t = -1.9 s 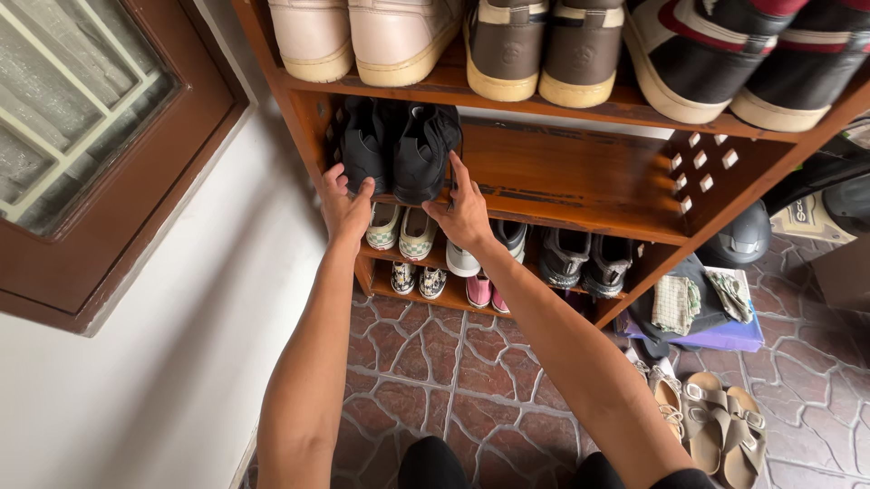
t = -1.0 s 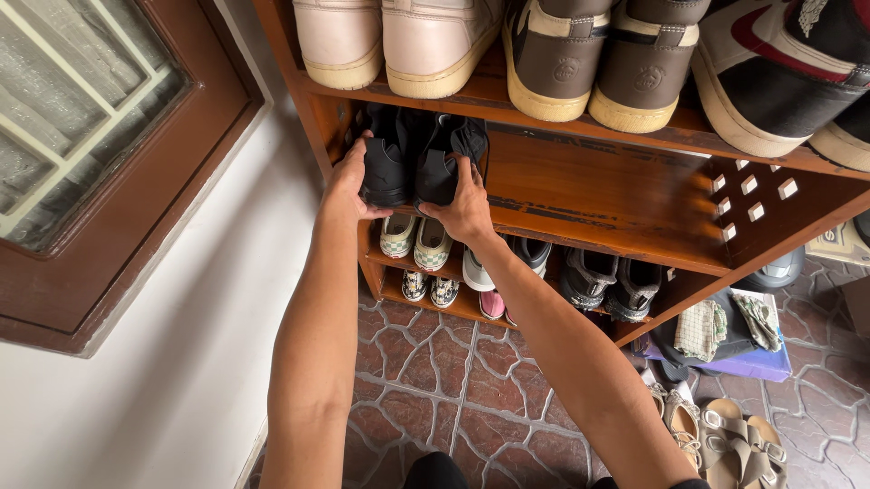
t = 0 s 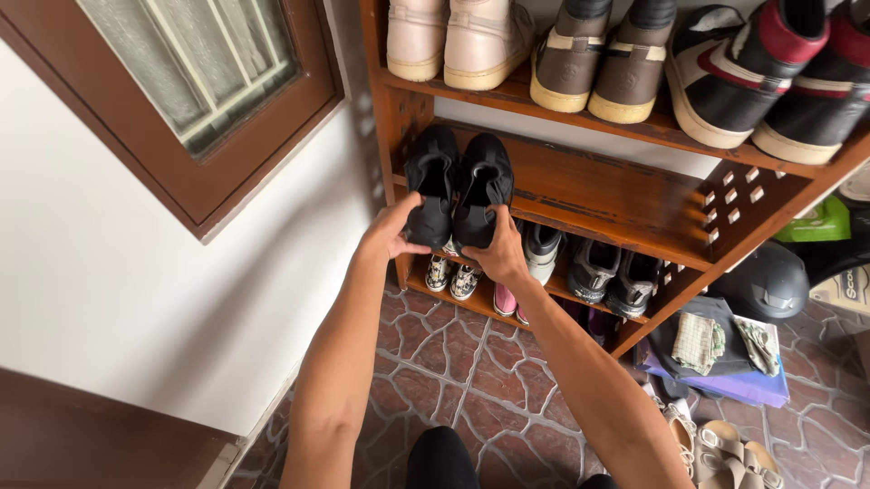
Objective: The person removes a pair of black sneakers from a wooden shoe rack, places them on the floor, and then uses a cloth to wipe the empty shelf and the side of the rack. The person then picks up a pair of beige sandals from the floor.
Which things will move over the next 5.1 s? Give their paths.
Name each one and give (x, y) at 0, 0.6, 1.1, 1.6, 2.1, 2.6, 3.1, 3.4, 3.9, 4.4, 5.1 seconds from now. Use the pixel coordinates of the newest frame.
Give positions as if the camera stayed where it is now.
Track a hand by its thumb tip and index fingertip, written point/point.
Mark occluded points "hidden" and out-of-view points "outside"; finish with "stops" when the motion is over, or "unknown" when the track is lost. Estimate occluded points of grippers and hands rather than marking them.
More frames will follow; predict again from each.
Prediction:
black sneaker: (431, 183) (405, 231) (373, 293) (349, 325) (355, 343) (362, 350) (366, 346) (367, 345) (367, 352) (374, 353) (374, 353)
black sneaker: (483, 190) (461, 241) (427, 296) (396, 322) (394, 335) (396, 339) (398, 337) (399, 338) (400, 342) (414, 357) (414, 357)
left hand: (422, 197)/(425, 203) (393, 263)/(400, 263) (373, 340)/(354, 318) (351, 371)/(335, 355) (358, 383)/(344, 372) (365, 381)/(354, 375) (367, 378)/(355, 371) (368, 379)/(356, 369) (369, 386)/(356, 374) (371, 380)/(353, 375) (420, 367)/(398, 358)
right hand: (463, 251)/(487, 210) (445, 314)/(472, 265) (425, 372)/(443, 323) (401, 390)/(413, 349) (399, 392)/(407, 360) (404, 390)/(410, 359) (404, 385)/(410, 358) (406, 385)/(411, 360) (413, 387)/(413, 367) (468, 388)/(469, 366) (558, 421)/(564, 409)

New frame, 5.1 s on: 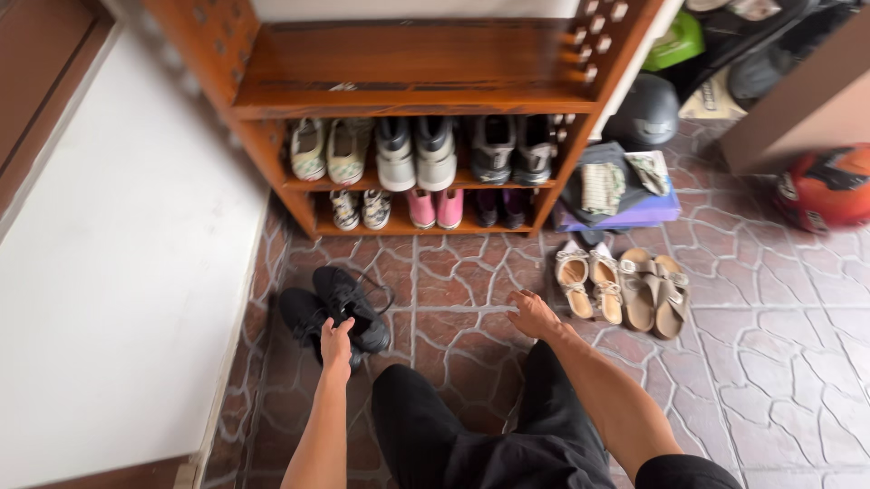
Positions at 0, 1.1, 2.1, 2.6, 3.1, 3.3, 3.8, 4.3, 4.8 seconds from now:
folded green checked cloth: (601, 187) (601, 187) (601, 187) (594, 192) (622, 211) (626, 208) (634, 192) (603, 164) (580, 87)
left hand: (351, 319)/(328, 318) (573, 246)/(567, 242) (590, 194)/(576, 191) (601, 199)/(584, 190) (625, 208)/(620, 205) (637, 200)/(633, 199) (645, 184)/(646, 184) (555, 145)/(554, 150) (501, 80)/(487, 62)
right hand: (505, 313)/(508, 299) (637, 262)/(638, 261) (620, 201)/(625, 202) (604, 207)/(611, 207) (643, 203)/(635, 202) (647, 200)/(639, 198) (655, 182)/(643, 187) (626, 157)/(615, 152) (591, 99)/(595, 47)

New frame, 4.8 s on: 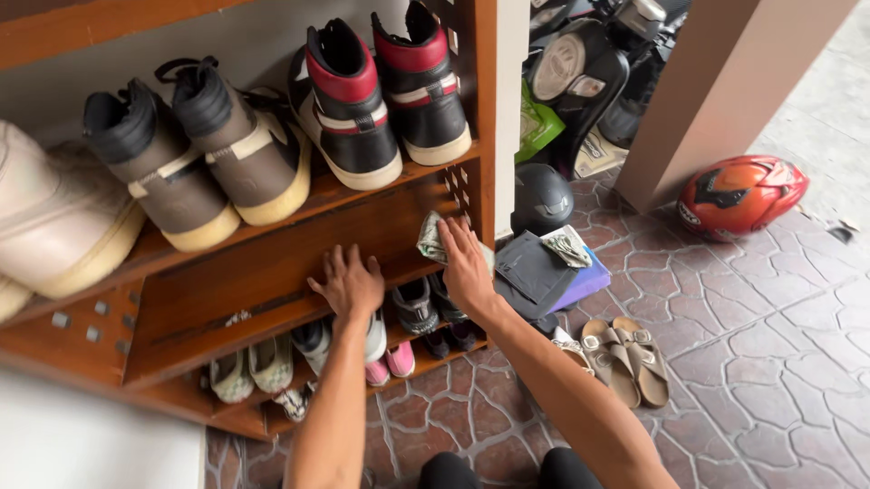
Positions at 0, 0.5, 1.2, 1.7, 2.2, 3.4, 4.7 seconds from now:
folded green checked cloth: (449, 242) (440, 254) (440, 244) (450, 243) (453, 247) (435, 226) (431, 189)
right hand: (457, 260)/(441, 218) (411, 268)/(415, 240) (408, 256)/(412, 226) (417, 245)/(431, 223) (425, 255)/(431, 229) (419, 247)/(422, 218) (408, 201)/(420, 174)

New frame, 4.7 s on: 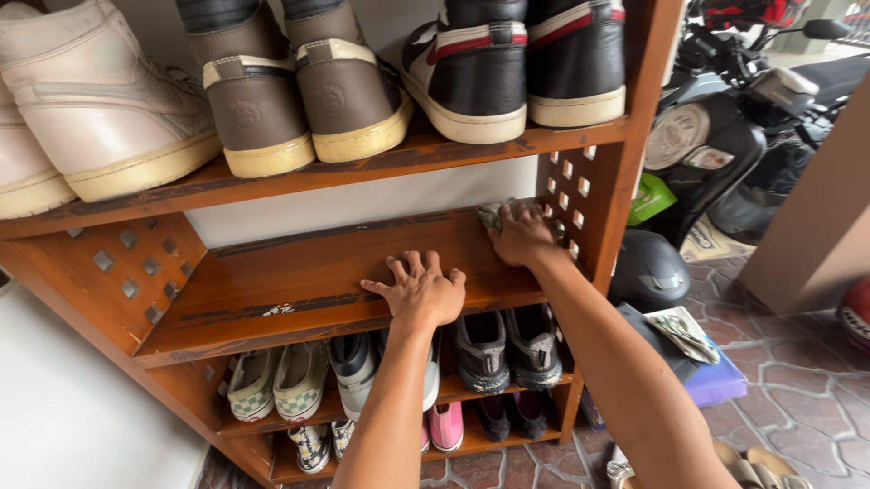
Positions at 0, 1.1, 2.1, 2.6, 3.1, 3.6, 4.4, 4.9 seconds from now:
folded green checked cloth: (518, 220) (513, 234) (500, 243) (490, 216) (491, 217) (501, 251) (512, 283) (466, 271)
left hand: (453, 274)/(427, 256) (452, 272)/(430, 252) (448, 271)/(434, 256) (447, 273)/(429, 258) (448, 271)/(430, 255) (435, 270)/(432, 251) (499, 250)/(478, 226) (489, 267)/(459, 241)
right hand: (490, 228)/(506, 203) (492, 247)/(495, 219) (477, 259)/(481, 229) (464, 225)/(472, 200) (467, 228)/(473, 201) (480, 268)/(481, 237) (539, 238)/(529, 215) (518, 241)/(514, 233)

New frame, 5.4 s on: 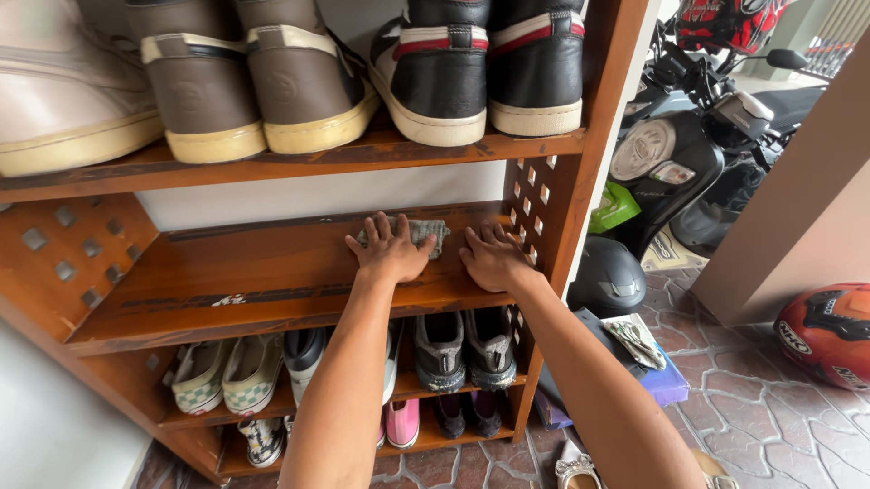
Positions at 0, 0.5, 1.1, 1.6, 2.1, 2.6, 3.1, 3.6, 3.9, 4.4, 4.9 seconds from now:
folded green checked cloth: (406, 238) (417, 220) (423, 256) (404, 250) (404, 216) (433, 238) (413, 264) (409, 225) (430, 229) (415, 282) (390, 263)
left hand: (432, 236)/(400, 213) (433, 217)/(419, 198) (429, 264)/(431, 232) (421, 247)/(396, 224) (424, 209)/(409, 192) (455, 237)/(443, 214) (434, 266)/(422, 239) (428, 225)/(413, 203) (449, 227)/(435, 206) (433, 288)/(423, 254) (407, 261)/(396, 235)
right hand: (463, 248)/(472, 225) (467, 248)/(473, 227) (481, 244)/(474, 227) (476, 244)/(475, 227) (476, 243)/(475, 225) (483, 244)/(475, 224) (485, 248)/(474, 227) (485, 241)/(479, 227) (486, 241)/(479, 227) (476, 243)/(475, 226) (475, 245)/(478, 228)

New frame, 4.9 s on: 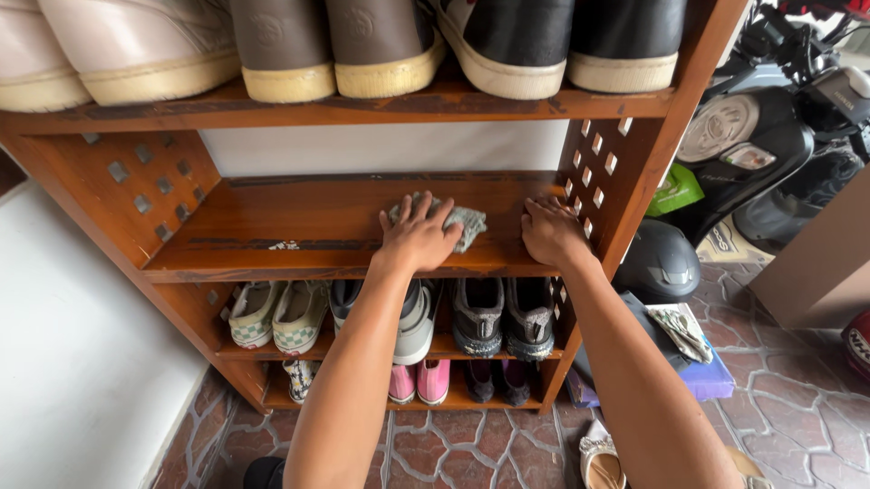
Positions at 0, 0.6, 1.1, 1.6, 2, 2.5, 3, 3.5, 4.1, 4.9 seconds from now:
folded green checked cloth: (440, 224) (462, 221) (423, 239) (444, 213) (451, 229) (431, 229) (453, 197) (412, 191) (439, 197) (408, 207)
left hand: (458, 223)/(448, 197) (484, 222)/(472, 194) (440, 242)/(432, 213) (464, 211)/(452, 190) (467, 232)/(461, 203) (321, 225)/(318, 198) (331, 228)/(324, 205) stops
right hand: (527, 215)/(530, 198) (529, 213)/(530, 199) (529, 213)/(530, 198) (528, 214)/(529, 200) (533, 210)/(529, 209) (396, 248)/(406, 213) (422, 204)/(439, 176) (384, 202)/(394, 177) (409, 207)/(424, 178) (386, 221)/(390, 192)

